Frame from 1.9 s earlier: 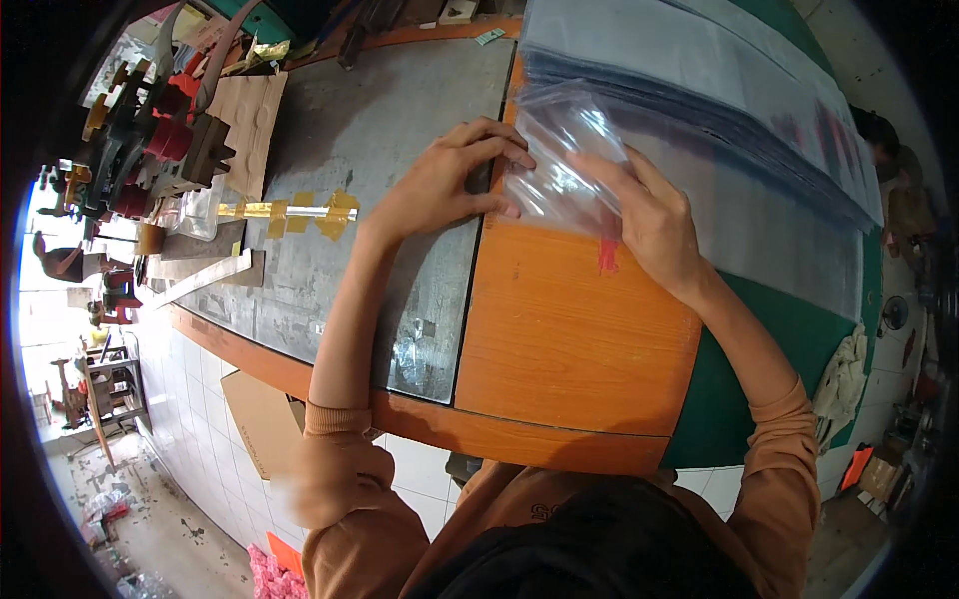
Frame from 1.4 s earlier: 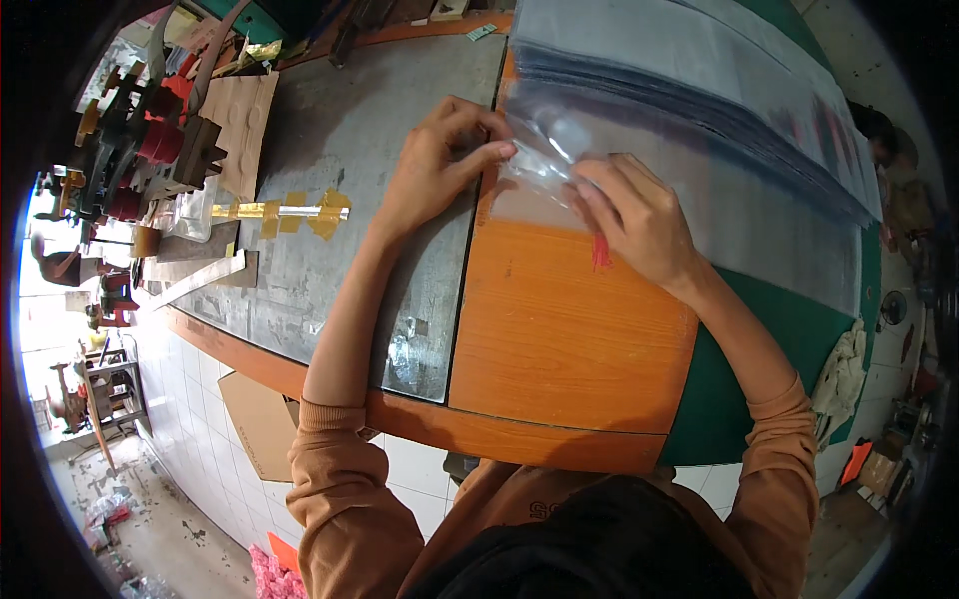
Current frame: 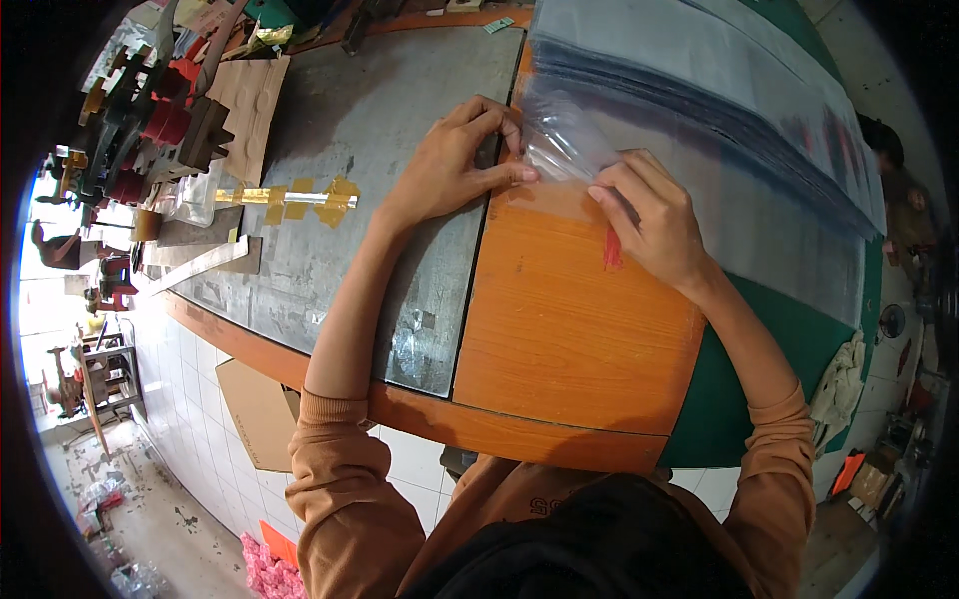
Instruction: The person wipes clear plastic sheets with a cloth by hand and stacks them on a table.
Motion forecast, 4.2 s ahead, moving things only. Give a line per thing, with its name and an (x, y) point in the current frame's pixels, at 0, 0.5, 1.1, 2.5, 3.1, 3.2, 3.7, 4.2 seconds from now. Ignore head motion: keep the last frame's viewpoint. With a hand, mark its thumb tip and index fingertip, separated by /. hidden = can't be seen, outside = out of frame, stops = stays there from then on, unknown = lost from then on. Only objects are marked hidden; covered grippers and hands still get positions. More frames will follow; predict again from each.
bundle of clear plastic sheets: (716, 202) (719, 202) (733, 215) (781, 79) (736, 80) stops
left hand: (532, 182)/(508, 145) (530, 190)/(512, 145) (543, 139)/(535, 120) outside outside outside outside/(484, 3) outside/(496, 4)
right hand: (594, 196)/(610, 185) (596, 185)/(640, 186) (592, 194)/(592, 165) (912, 196)/(903, 187) (873, 163)/(863, 182) (870, 152)/(872, 173) (664, 2)/outside (661, 1)/outside

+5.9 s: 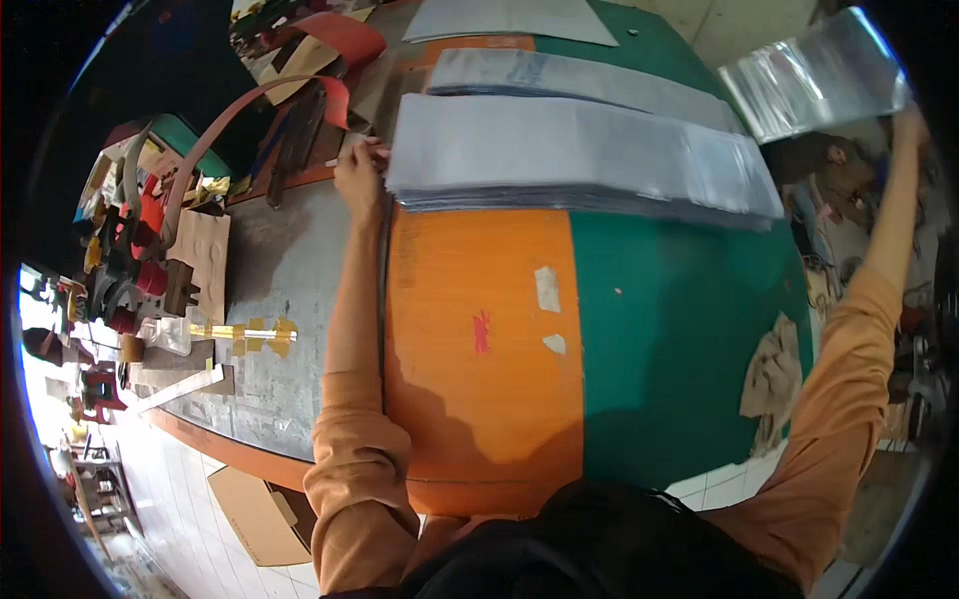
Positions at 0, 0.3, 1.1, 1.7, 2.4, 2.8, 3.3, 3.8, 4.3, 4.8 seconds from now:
bundle of clear plastic sheets: hidden (916, 215) (634, 391) (616, 419) stops
beige wiping cloth: (773, 382) (773, 382) (773, 382) (838, 425) (519, 425) (790, 368) (771, 376) (769, 377) (838, 398) (517, 423)
single clear plastic sheet: hidden hidden hidden hidden (612, 417) (612, 417) (612, 417) (612, 420) (636, 445) (618, 400)
left hand: (366, 139)/(383, 137) (314, 177)/(325, 172) (393, 400)/(384, 367) (421, 414)/(399, 383) (462, 482)/(464, 461) (453, 474)/(456, 456) (453, 417)/(423, 355) (457, 459)/(456, 455) (437, 530)/(418, 534) (450, 480)/(458, 465)

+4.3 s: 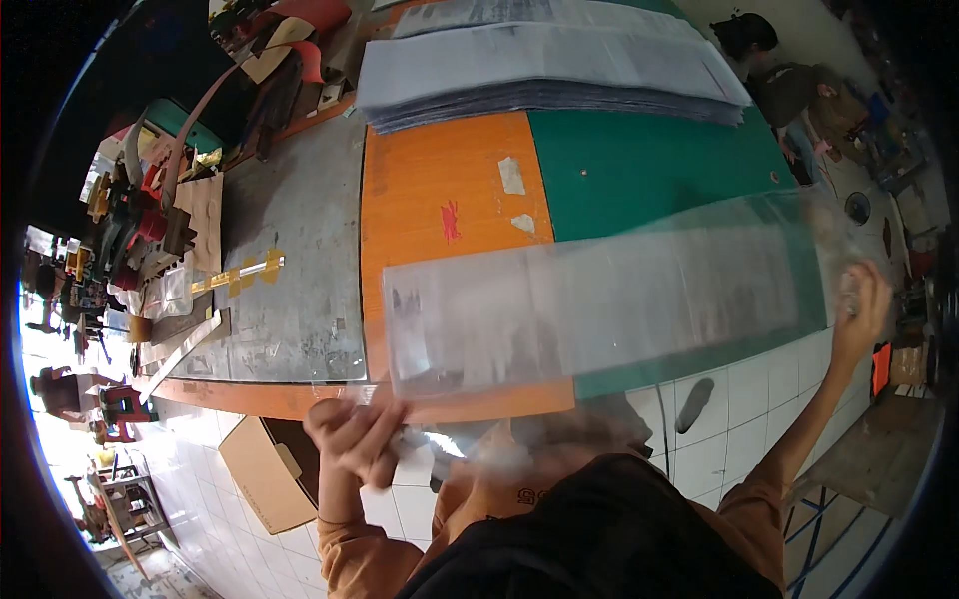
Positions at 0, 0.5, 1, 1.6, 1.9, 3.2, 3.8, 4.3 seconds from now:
beige wiping cloth: (847, 277) (503, 319) (747, 194) (721, 171) (729, 237) (466, 303) (478, 303) (475, 318)
single clear plastic sheet: (622, 322) (604, 294) (602, 306) (590, 313) (585, 307) (584, 305) (591, 301) (583, 291)
left hand: (411, 434)/(391, 440) (435, 395)/(442, 377) (423, 396)/(432, 387) (428, 394)/(433, 384) (457, 413)/(456, 397) (425, 353)/(377, 285) (503, 332)/(429, 278) (442, 317)/(423, 271)
right hand: (850, 286)/(851, 263) (487, 372)/(472, 353) (743, 210)/(746, 196) (740, 193)/(733, 171) (802, 214)/(770, 183) (558, 299)/(525, 264) (522, 338)/(526, 278) (522, 369)/(510, 293)

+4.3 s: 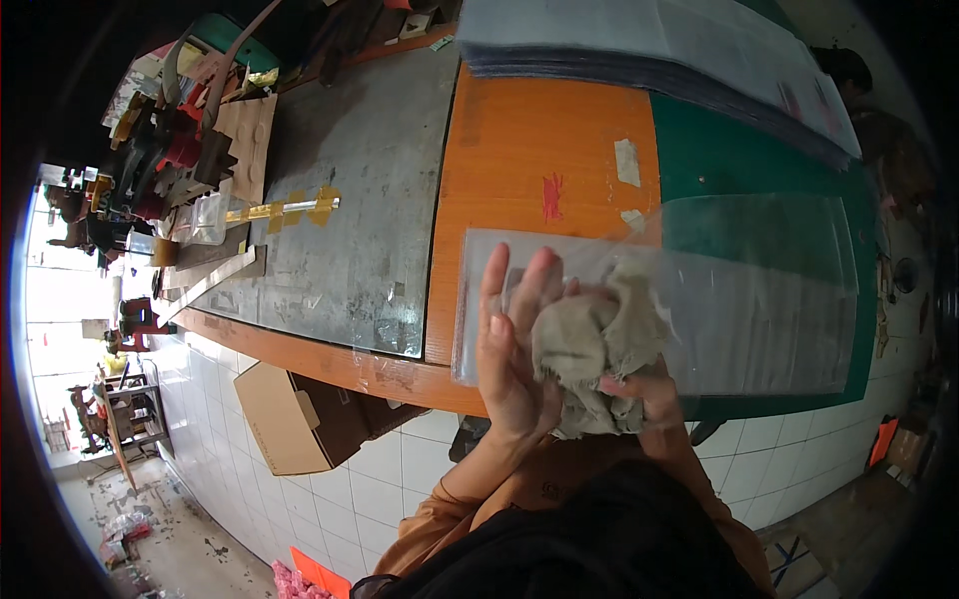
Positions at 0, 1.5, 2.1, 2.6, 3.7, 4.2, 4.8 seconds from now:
beige wiping cloth: (599, 347) (546, 364) (689, 335) (782, 294) (620, 411) (474, 352) (786, 280)
single clear plastic sheet: (671, 307) (648, 348) (668, 338) (660, 324) (659, 352) (657, 334) (658, 322)
left hand: (540, 319)/(516, 251) (487, 361)/(508, 355) (424, 392)/(439, 395) (365, 327)/(357, 314) (811, 234)/(803, 224) (492, 255)/(499, 214) unknown
right hand: (601, 384)/(600, 291) (511, 387)/(517, 331) (724, 312)/(728, 292) (781, 294)/(821, 278) (553, 434)/(544, 402) (475, 393)/(455, 361) (784, 288)/(802, 252)

